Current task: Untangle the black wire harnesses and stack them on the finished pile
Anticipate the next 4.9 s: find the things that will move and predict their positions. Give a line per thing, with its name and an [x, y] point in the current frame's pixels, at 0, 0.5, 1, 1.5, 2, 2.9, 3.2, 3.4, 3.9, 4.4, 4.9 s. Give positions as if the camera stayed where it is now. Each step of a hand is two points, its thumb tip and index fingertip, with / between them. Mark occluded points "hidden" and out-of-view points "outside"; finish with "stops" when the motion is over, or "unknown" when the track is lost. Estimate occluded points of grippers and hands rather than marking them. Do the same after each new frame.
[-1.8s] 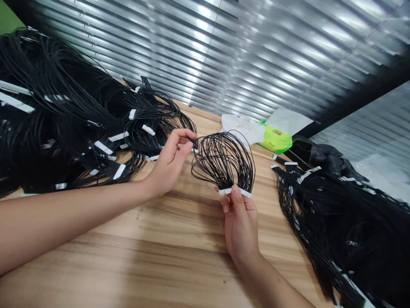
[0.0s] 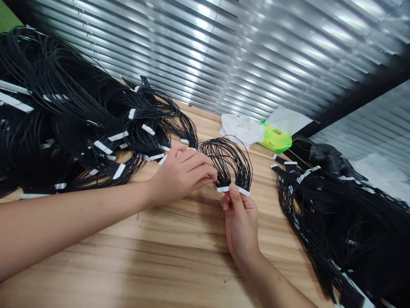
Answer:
black wire harness with white connectors: [225, 163] [229, 158] [244, 156] [249, 157] [228, 162] [229, 157] [228, 160] [228, 160] [227, 160] [230, 158] [233, 158]
left hand: [213, 177]/[210, 176] [209, 180]/[204, 185] [204, 161]/[205, 165] [215, 179]/[213, 176] [208, 170]/[200, 153] [194, 159]/[200, 163] [213, 180]/[213, 178] [213, 178]/[214, 175] [213, 178]/[211, 179] [212, 181]/[202, 183] [206, 168]/[200, 179]
right hand: [232, 184]/[228, 195] [242, 179]/[236, 187] [256, 181]/[249, 188] [263, 183]/[255, 191] [243, 188]/[236, 192] [243, 180]/[236, 191] [236, 181]/[231, 190] [235, 180]/[230, 189] [232, 182]/[226, 190] [241, 178]/[233, 184] [250, 175]/[244, 183]

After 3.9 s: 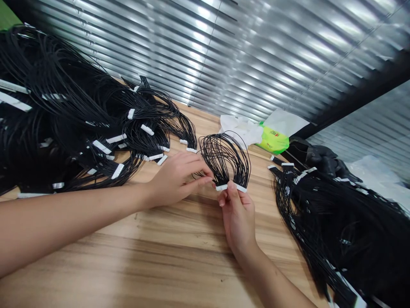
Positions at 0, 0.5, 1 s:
left hand: [212, 178]/[209, 179] [211, 181]/[200, 183] [204, 169]/[199, 180]
right hand: [230, 182]/[224, 190] [239, 179]/[231, 185] [248, 176]/[242, 183]

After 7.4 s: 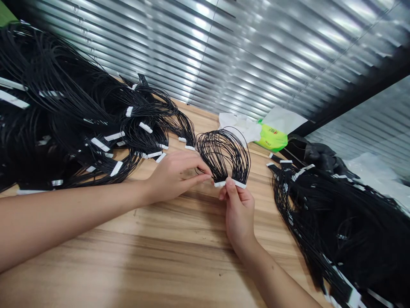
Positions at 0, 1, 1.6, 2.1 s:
black wire harness with white connectors: [224, 157] [227, 157] [234, 156] [213, 161]
left hand: [210, 177]/[209, 176] [212, 190]/[205, 187] [203, 166]/[208, 163] unknown
right hand: [228, 178]/[224, 189] [233, 178]/[228, 189] [244, 176]/[239, 185] [227, 183]/[221, 190]

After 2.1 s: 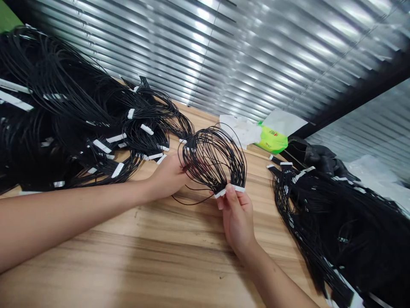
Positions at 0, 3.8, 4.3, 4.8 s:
black wire harness with white connectors: [214, 163] [196, 173] [229, 159] [228, 159]
right hand: [228, 185]/[222, 192] [216, 190]/[210, 194] [236, 181]/[231, 193] [235, 181]/[231, 193]

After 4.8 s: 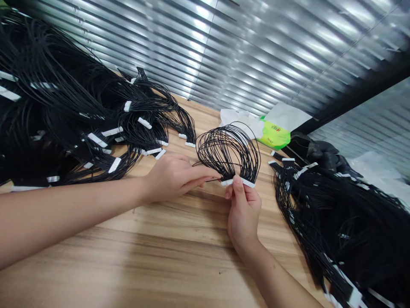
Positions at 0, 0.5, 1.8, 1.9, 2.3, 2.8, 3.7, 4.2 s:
black wire harness with white connectors: [229, 154] [227, 154] [222, 157] [222, 157] [221, 157] [221, 158] [222, 156] [230, 153]
left hand: [209, 177]/[218, 175] [211, 180]/[215, 176] [210, 178]/[212, 176] [211, 178]/[212, 176] [212, 178]/[208, 177] [210, 179]/[207, 177] [210, 197]/[203, 195] [209, 179]/[203, 170]
right hand: [236, 177]/[231, 189] [234, 177]/[228, 189] [229, 177]/[224, 190] [228, 177]/[224, 190] [226, 176]/[221, 188] [224, 176]/[220, 186] [237, 173]/[234, 181] [244, 172]/[238, 178]

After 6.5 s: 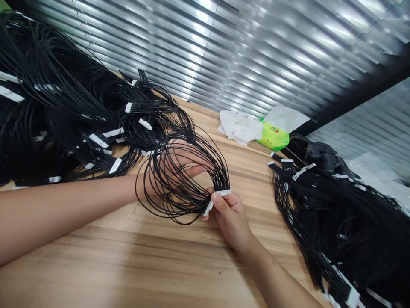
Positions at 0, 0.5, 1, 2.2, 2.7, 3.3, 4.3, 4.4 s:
black wire harness with white connectors: [184, 176] [185, 178] [182, 180] [185, 177] [184, 179] [185, 179] [224, 156] [225, 156]
left hand: [203, 184]/[210, 171] [206, 170]/[212, 170] [207, 170]/[215, 175] [209, 172]/[213, 175] [210, 175]/[211, 178] [209, 175]/[212, 179] [207, 169]/[212, 162] [208, 172]/[209, 165]
right hand: [213, 193]/[203, 195] [213, 193]/[206, 196] [206, 195]/[198, 197] [207, 192]/[202, 202] [204, 192]/[201, 204] [203, 191]/[205, 209] [234, 174]/[229, 182] [234, 174]/[229, 183]

